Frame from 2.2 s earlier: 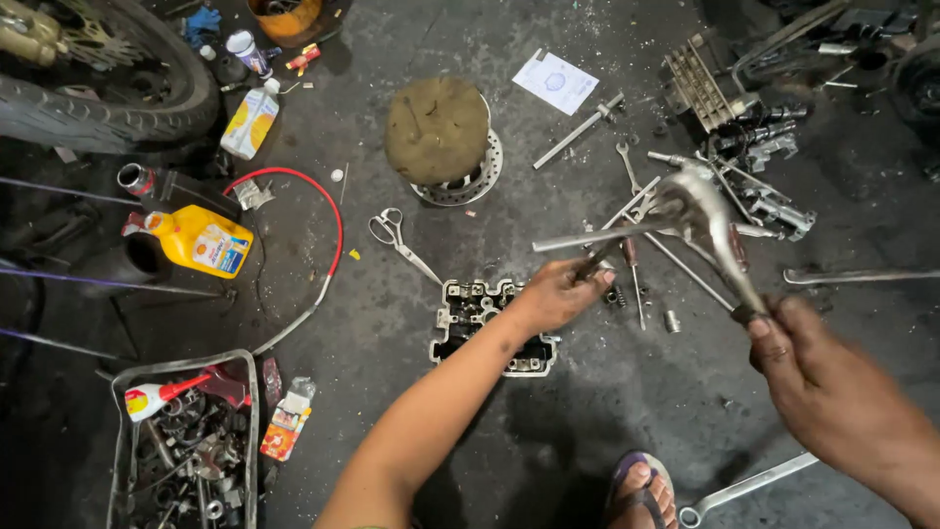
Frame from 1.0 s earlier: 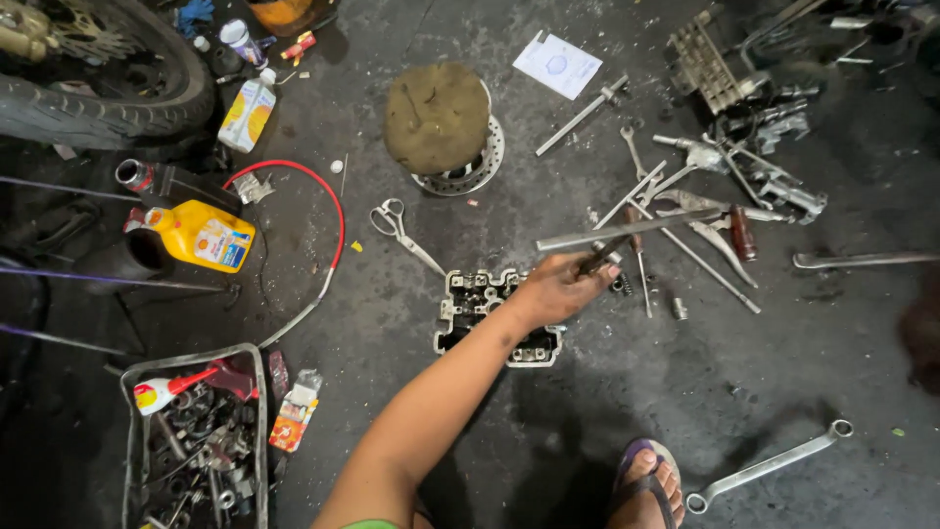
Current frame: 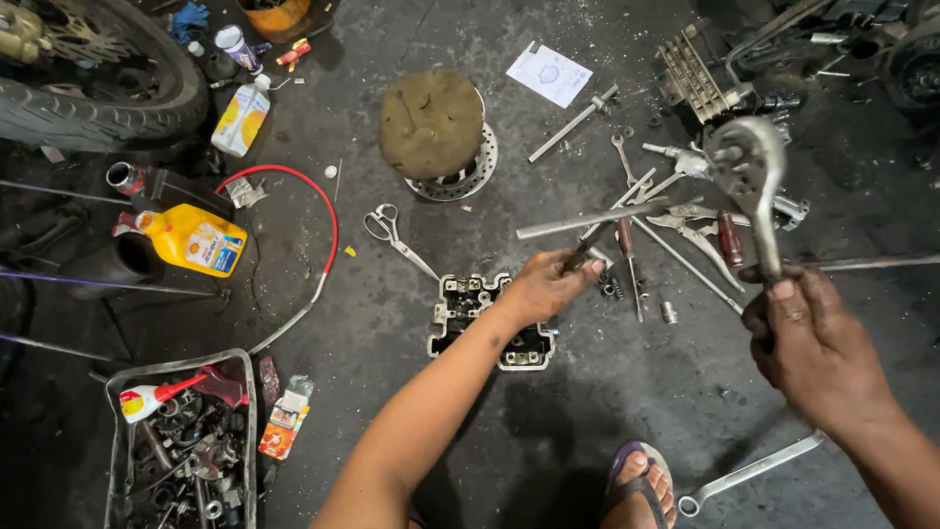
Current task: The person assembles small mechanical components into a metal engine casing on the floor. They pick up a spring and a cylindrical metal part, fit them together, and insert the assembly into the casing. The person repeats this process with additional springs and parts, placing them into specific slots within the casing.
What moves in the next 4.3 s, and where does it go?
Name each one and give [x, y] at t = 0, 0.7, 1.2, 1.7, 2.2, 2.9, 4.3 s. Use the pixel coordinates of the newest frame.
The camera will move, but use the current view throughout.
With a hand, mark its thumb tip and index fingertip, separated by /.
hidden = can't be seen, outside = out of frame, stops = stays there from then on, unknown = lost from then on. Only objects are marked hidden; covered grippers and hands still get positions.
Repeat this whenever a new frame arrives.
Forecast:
chrome ratchet wrench: [765, 238] [653, 384] stops
T-handle socket wrench: [592, 240] [532, 214] [627, 290] [718, 283] [705, 281] stops
left hand: [601, 269]/[602, 276] [567, 234]/[546, 268] [625, 262]/[609, 259] [477, 248]/[476, 241] [445, 221]/[447, 215] [448, 241]/[452, 235] [461, 260]/[473, 259]
right hand: [774, 283]/[755, 288] [666, 399]/[672, 397] [633, 326]/[632, 334] [739, 346]/[747, 346] [540, 322]/[538, 309] [527, 326]/[526, 315] [530, 321]/[525, 316]

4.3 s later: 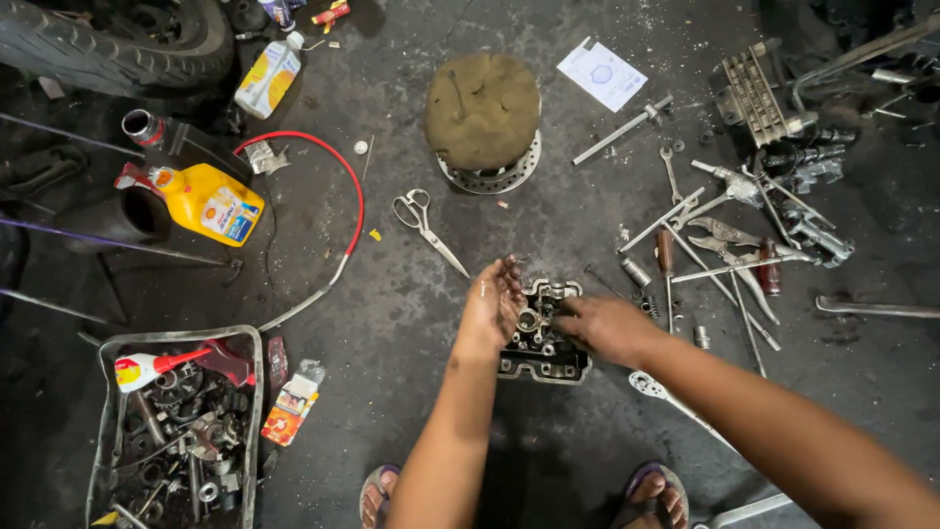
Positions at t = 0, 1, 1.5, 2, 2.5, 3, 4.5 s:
dark coil valve spring: hidden hidden hidden [626, 325] [667, 333] [680, 330] [677, 312]
left hand: [502, 262]/[514, 261] [503, 260]/[515, 258] [503, 260]/[516, 259] [584, 290]/[594, 308] [657, 313]/[662, 321] [670, 315]/[679, 333] [666, 317]/[674, 307]
right hand: [571, 335]/[565, 328] [561, 333]/[553, 337] [572, 338]/[563, 327] [629, 356]/[634, 331] [670, 361]/[677, 340] [688, 355]/[697, 342] [684, 335]/[688, 318]

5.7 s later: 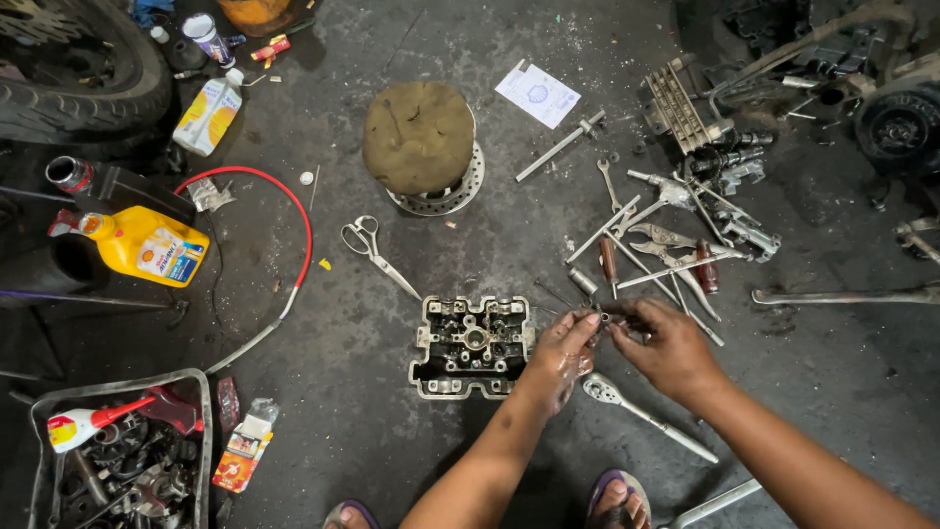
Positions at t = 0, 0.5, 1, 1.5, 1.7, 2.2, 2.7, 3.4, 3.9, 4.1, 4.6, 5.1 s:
dark coil valve spring: [607, 319] [573, 302] [579, 301] [587, 302] [589, 303] [595, 312] [604, 308] [611, 312] [613, 313] [614, 313] [609, 311] [617, 308]
left hand: [595, 315]/[600, 318] [563, 299]/[584, 291] [569, 299]/[594, 294] [570, 298]/[603, 285] [576, 299]/[600, 289] [582, 308]/[601, 314] [586, 308]/[603, 313] [602, 311]/[616, 307] [598, 316]/[611, 308] [605, 321]/[617, 308] [594, 304]/[616, 321] [611, 316]/[612, 303]
right hand: [610, 333]/[617, 319] [592, 360]/[584, 337] [589, 352]/[576, 324] [608, 356]/[601, 336] [609, 348]/[608, 327] [626, 317]/[633, 308] [627, 310]/[629, 297] [624, 311]/[628, 305] [620, 312]/[626, 306] [621, 314]/[627, 305] [622, 319]/[628, 306] [632, 324]/[637, 310]

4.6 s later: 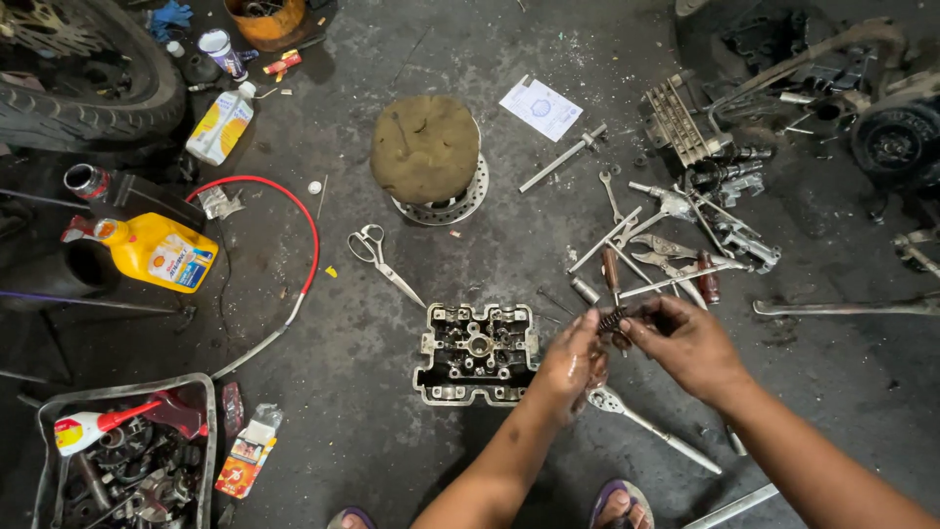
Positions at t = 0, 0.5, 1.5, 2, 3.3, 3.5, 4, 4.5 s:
left hand: [596, 311]/[618, 329] [613, 324]/[614, 311] [607, 316]/[622, 323] [607, 319]/[618, 334] [612, 328]/[620, 317] stops
right hand: [623, 327]/[630, 315] [633, 332]/[638, 318] [640, 327]/[640, 309] [638, 343]/[638, 304] [647, 316]/[640, 303] [646, 318]/[646, 305] [648, 317]/[644, 309] [634, 327]/[638, 321]

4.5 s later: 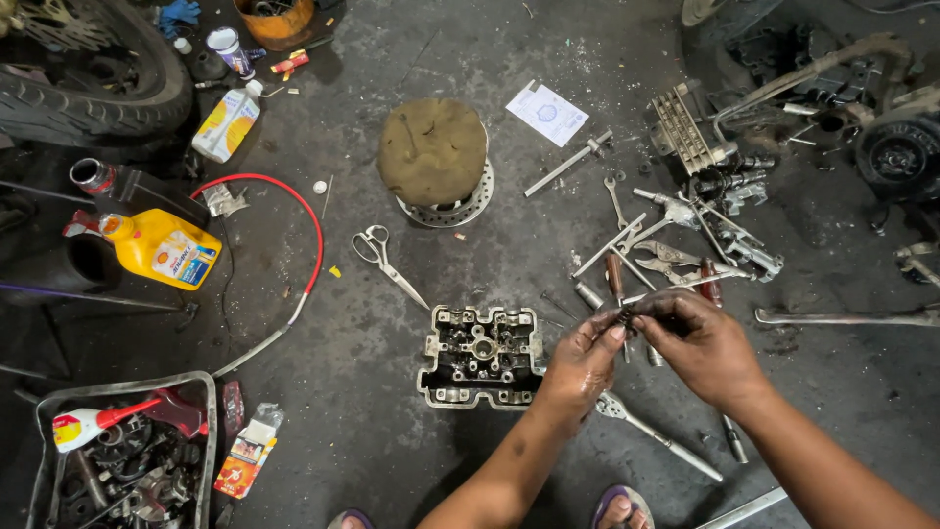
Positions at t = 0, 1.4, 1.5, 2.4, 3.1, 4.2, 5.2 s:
dark coil valve spring: [624, 319] [618, 312] [615, 314] [605, 320] [602, 321] [588, 304] [592, 309]
small round spring retainer: hidden hidden hidden hidden hidden [512, 299] [550, 300]
left hand: [622, 331]/[626, 320] [615, 317]/[623, 320] [604, 313]/[616, 330] [593, 304]/[602, 332] [591, 303]/[601, 335] [509, 285]/[519, 277] [538, 296]/[558, 286]
right hand: [640, 331]/[644, 325] [630, 324]/[629, 318] [626, 325]/[626, 318] [622, 321]/[628, 314] [615, 325]/[625, 324] [606, 308]/[608, 298] [600, 314]/[607, 309]

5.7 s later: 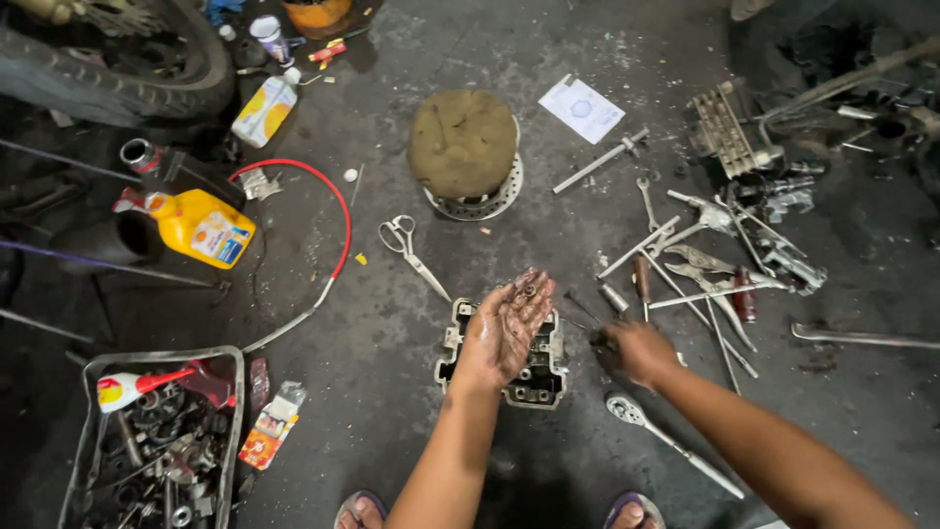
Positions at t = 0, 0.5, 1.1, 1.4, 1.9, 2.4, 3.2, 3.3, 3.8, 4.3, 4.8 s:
dark coil valve spring: hidden hidden hidden hidden hidden [596, 331] [578, 261] [556, 272] [493, 298] [529, 290] [560, 284]
small round spring retainer: [529, 289] [515, 272] [486, 265] hidden hidden hidden hidden hidden hidden hidden hidden
left hand: [512, 287]/[536, 273] [483, 269]/[516, 252] [486, 275]/[485, 245] [517, 253]/[520, 229] [526, 275]/[536, 285] [618, 412]/[622, 407] [554, 282]/[580, 263] [547, 284]/[552, 249] [493, 326]/[486, 284] [535, 304]/[530, 275] [548, 301]/[561, 280]
right hand: [609, 358]/[609, 343] [517, 334]/[513, 318] [521, 299]/[527, 285] [549, 281]/[559, 267] [586, 307]/[590, 295] [602, 350]/[594, 340] [606, 272]/[615, 262] [581, 293]/[583, 272] [550, 315]/[539, 285] [557, 305]/[552, 285] [569, 294]/[578, 287]

